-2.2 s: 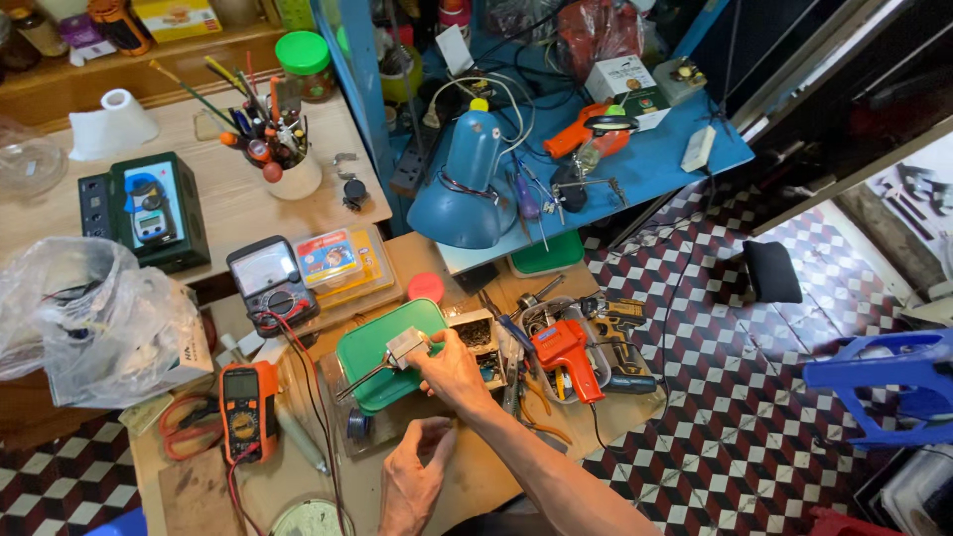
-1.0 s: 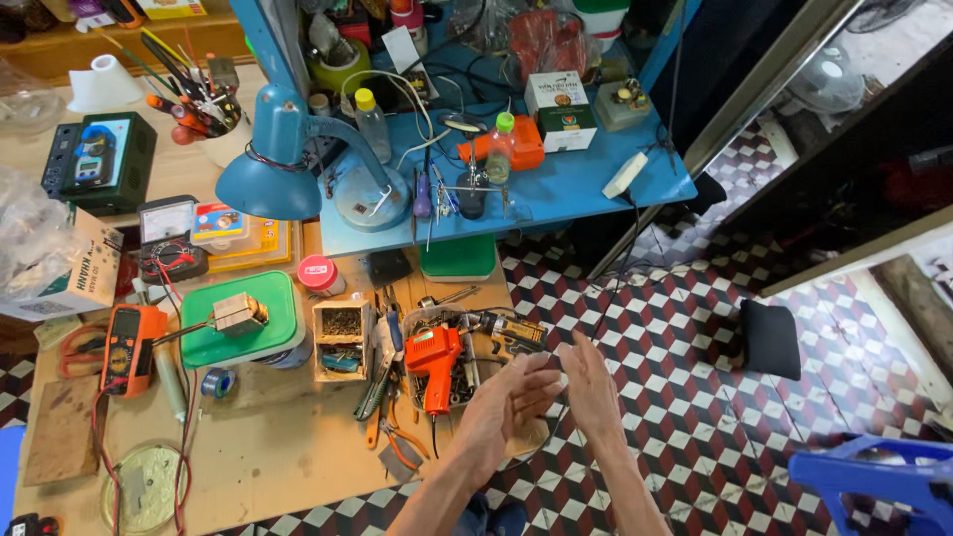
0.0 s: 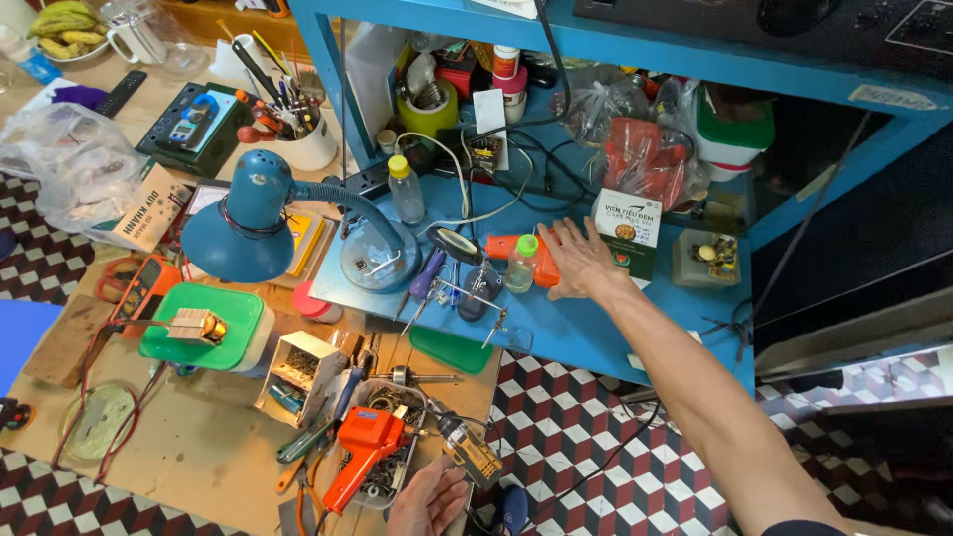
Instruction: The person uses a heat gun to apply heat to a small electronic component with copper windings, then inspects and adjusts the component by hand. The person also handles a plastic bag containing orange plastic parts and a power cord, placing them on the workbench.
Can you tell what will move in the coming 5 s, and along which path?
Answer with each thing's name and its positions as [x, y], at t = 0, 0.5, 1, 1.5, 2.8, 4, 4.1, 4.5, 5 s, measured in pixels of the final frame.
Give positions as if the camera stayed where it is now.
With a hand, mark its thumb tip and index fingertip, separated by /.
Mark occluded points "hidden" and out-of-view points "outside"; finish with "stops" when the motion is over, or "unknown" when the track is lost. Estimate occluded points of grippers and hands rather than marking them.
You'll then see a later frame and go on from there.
clear plastic bag: [649, 158] [649, 158] [649, 158] [654, 171] [660, 345] outside outside [130, 397] [131, 415]
left hand: [431, 462]/[448, 459] [447, 476]/[461, 473] [466, 460]/[476, 460] [485, 434]/[493, 438] [601, 500]/[582, 472] [29, 499]/[17, 496] [57, 464]/[43, 462] [160, 437]/[153, 422] [141, 367]/[167, 360]
right hand: [553, 302]/[544, 225] [544, 299]/[527, 232] [585, 375]/[606, 344] [634, 200]/[674, 184] [695, 327]/[686, 309] [107, 439]/[140, 426] [107, 431]/[145, 413] [141, 408]/[176, 400] [171, 374]/[194, 371]

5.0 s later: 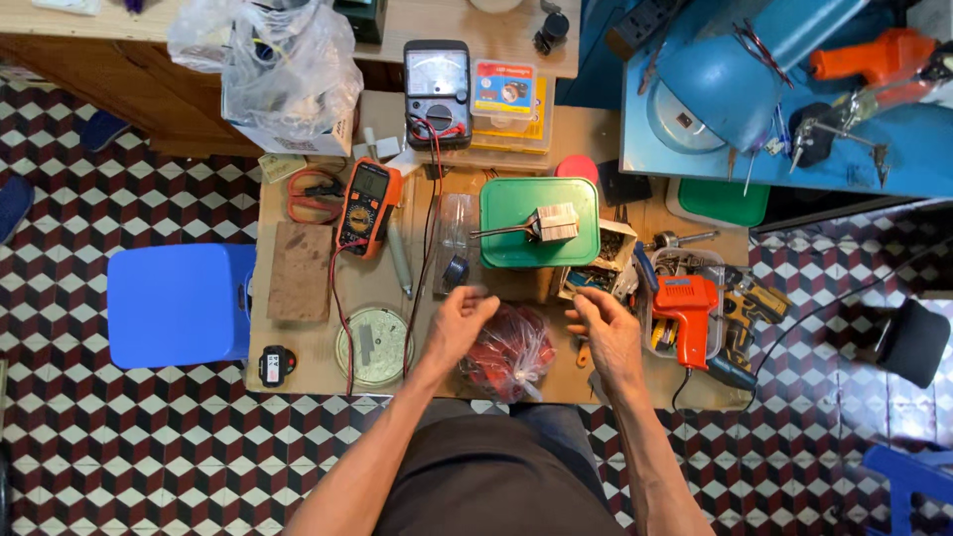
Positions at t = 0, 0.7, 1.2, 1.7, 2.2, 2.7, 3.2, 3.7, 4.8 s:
clear plastic bag: [508, 351] [501, 336] [502, 327] [508, 335] [484, 338] [496, 333] [502, 331] [506, 331] [516, 328]
left hand: [496, 305]/[488, 292] [495, 376]/[511, 342] [503, 368]/[507, 338] [507, 364]/[507, 355] [444, 373]/[444, 346] [419, 336]/[425, 328] [455, 331]/[455, 324] [459, 347]/[465, 347] [462, 319]/[492, 275]
right hand: [581, 300]/[575, 292] [525, 360]/[530, 353] [528, 364]/[530, 356] [537, 367]/[534, 342] [538, 355]/[540, 351] [565, 355]/[565, 351] [511, 371]/[507, 367] [536, 328]/[541, 328] [538, 330]/[551, 317]

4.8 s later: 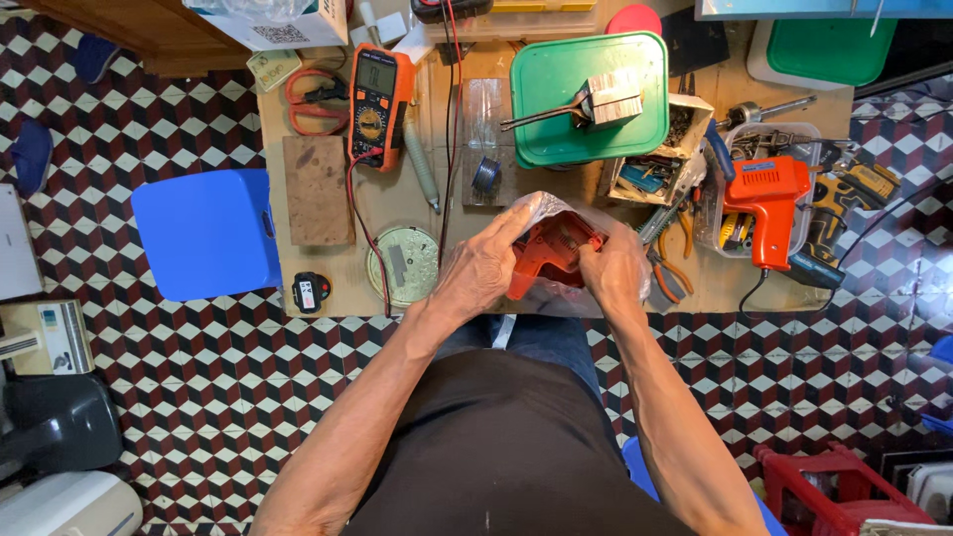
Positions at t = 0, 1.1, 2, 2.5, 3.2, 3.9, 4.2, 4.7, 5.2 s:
clear plastic bag: [566, 253] [609, 292] [609, 292] [609, 292] [570, 254] [563, 255] [576, 255] [577, 275] [604, 304]
orange plastic casing half: [542, 256] [561, 286] [631, 281] [587, 291] [433, 262] [474, 229] [470, 236] [511, 236] [526, 248]
orange casing half with black switch: hidden hidden hidden hidden [575, 265] [552, 284] [571, 258] [628, 296] [716, 306]
small tan strip: hidden hidden [848, 110] outside outside stops
left hand: [502, 249]/[535, 195] [540, 281]/[557, 274] [591, 281]/[592, 262] [557, 302]/[559, 290] [432, 281]/[444, 271] [491, 254]/[467, 237] [482, 263]/[474, 255] [515, 265]/[508, 266] [506, 251]/[492, 255]
right hand: [586, 245]/[600, 228] [613, 272]/[629, 235] [780, 128]/[767, 118] outside/[735, 4] [578, 290]/[568, 270] [573, 251]/[590, 233] [581, 260]/[598, 247] [653, 278]/[667, 255] [759, 281]/[761, 259]

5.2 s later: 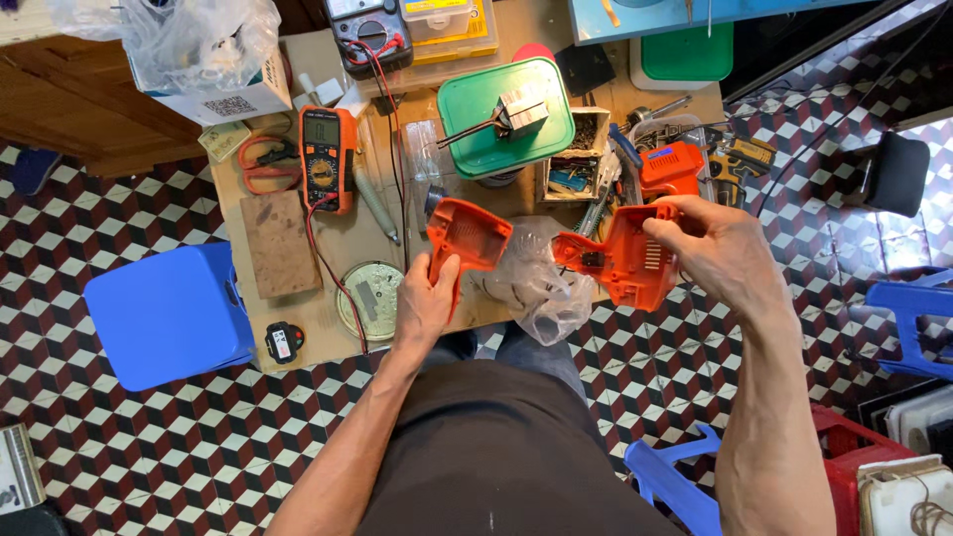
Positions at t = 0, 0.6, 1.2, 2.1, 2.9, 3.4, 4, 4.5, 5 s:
orange plastic casing half: [466, 240] [528, 254] [504, 285] [577, 229] [581, 143] [596, 146] stops
orange casing half with black switch: [630, 258] [606, 269] [558, 251] [549, 206] [442, 218] [433, 185] [327, 178] [320, 194] [351, 134]
black power cord: hidden [503, 309] [503, 309] [503, 309] [503, 309] [492, 292] [517, 254] [558, 242] [695, 204]
left hand: [455, 259]/[445, 267] [497, 262]/[499, 212] [505, 261]/[525, 269] [539, 242]/[539, 263] [454, 242]/[461, 240] [435, 215]/[446, 211] [365, 194]/[379, 188] [364, 202]/[374, 193] [400, 164]/[410, 162]
right hand: [653, 226]/[653, 213] [607, 210]/[590, 208] [533, 195]/[528, 206] [584, 223]/[561, 222] [618, 129]/[638, 100] [492, 284]/[502, 277] [569, 241]/[557, 238] [643, 198]/[627, 185] outside/[905, 131]

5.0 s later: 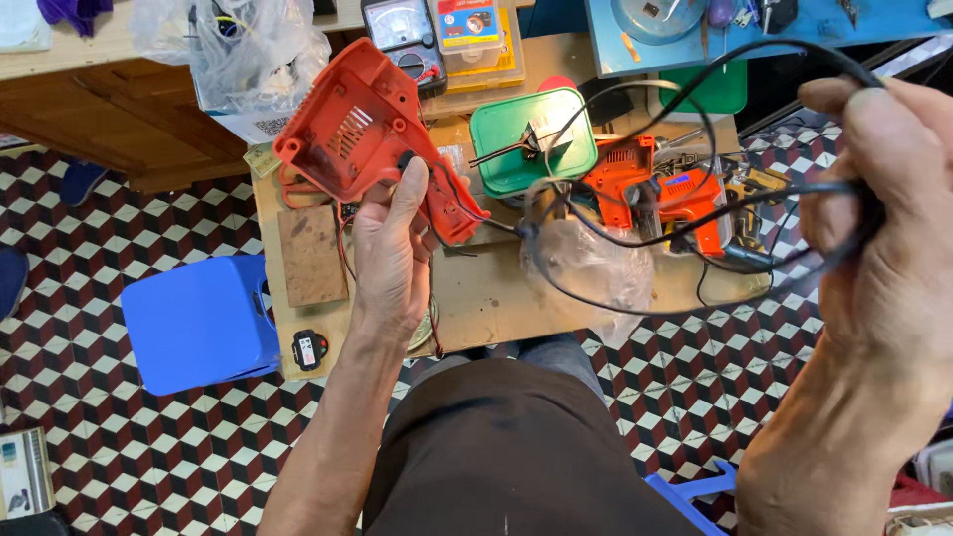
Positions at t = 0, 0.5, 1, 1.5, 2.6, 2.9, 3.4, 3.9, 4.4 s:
clear plastic bag: [590, 265] [590, 265] [590, 265] [571, 232] [592, 225] [583, 236] [612, 212] [607, 227] [589, 240]
orange casing half with black switch: [368, 137] [141, 172] [304, 240] [295, 242] [303, 227] stops
black power cord: [677, 194] [409, 232] [421, 277] [431, 252] stops
left hand: [410, 170]/[420, 170] [215, 186]/[231, 181] [321, 254]/[326, 255] [320, 251]/[307, 275] [514, 236]/[516, 230] [518, 233]/[522, 211] [534, 240]/[539, 212] stops
right hand: [906, 116]/[863, 122] [542, 191]/[514, 181] [461, 291]/[469, 268] [567, 271]/[594, 263] [569, 271]/[564, 267] [531, 266]/[535, 256] [583, 255]/[573, 245] [573, 261]/[574, 262] [543, 273]/[538, 266]

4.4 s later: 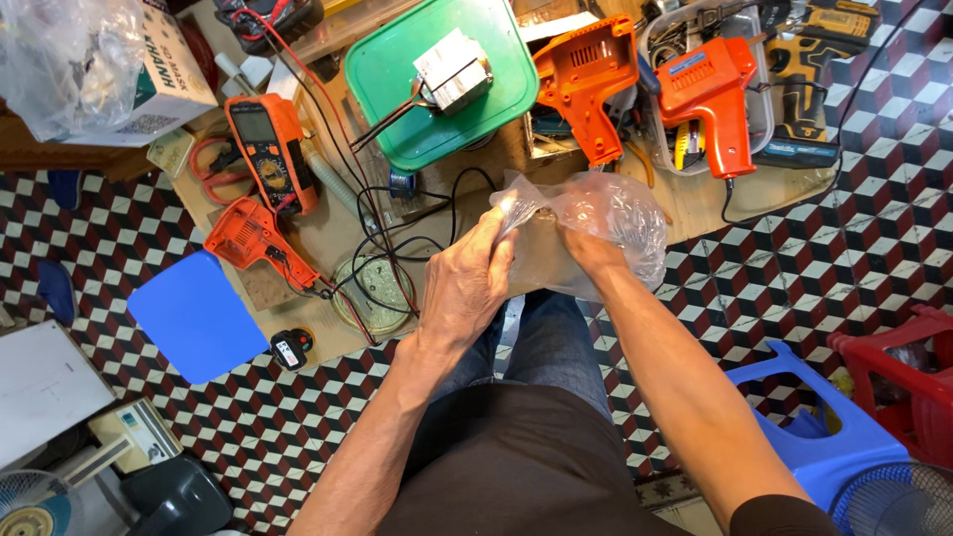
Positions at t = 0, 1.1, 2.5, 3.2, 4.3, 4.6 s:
clear plastic bag: [578, 234] [571, 256] outside outside outside outside
left hand: [511, 238]/[510, 196] [493, 246]/[494, 200] [426, 378]/[422, 308] [395, 379]/[400, 315] [470, 358]/[464, 318] [479, 350]/[472, 314]
right hand: [561, 208]/[555, 200] [580, 211]/[572, 195] [509, 258]/[500, 235] [486, 230]/[492, 210] [636, 283]/[642, 301] [637, 273]/[643, 300]

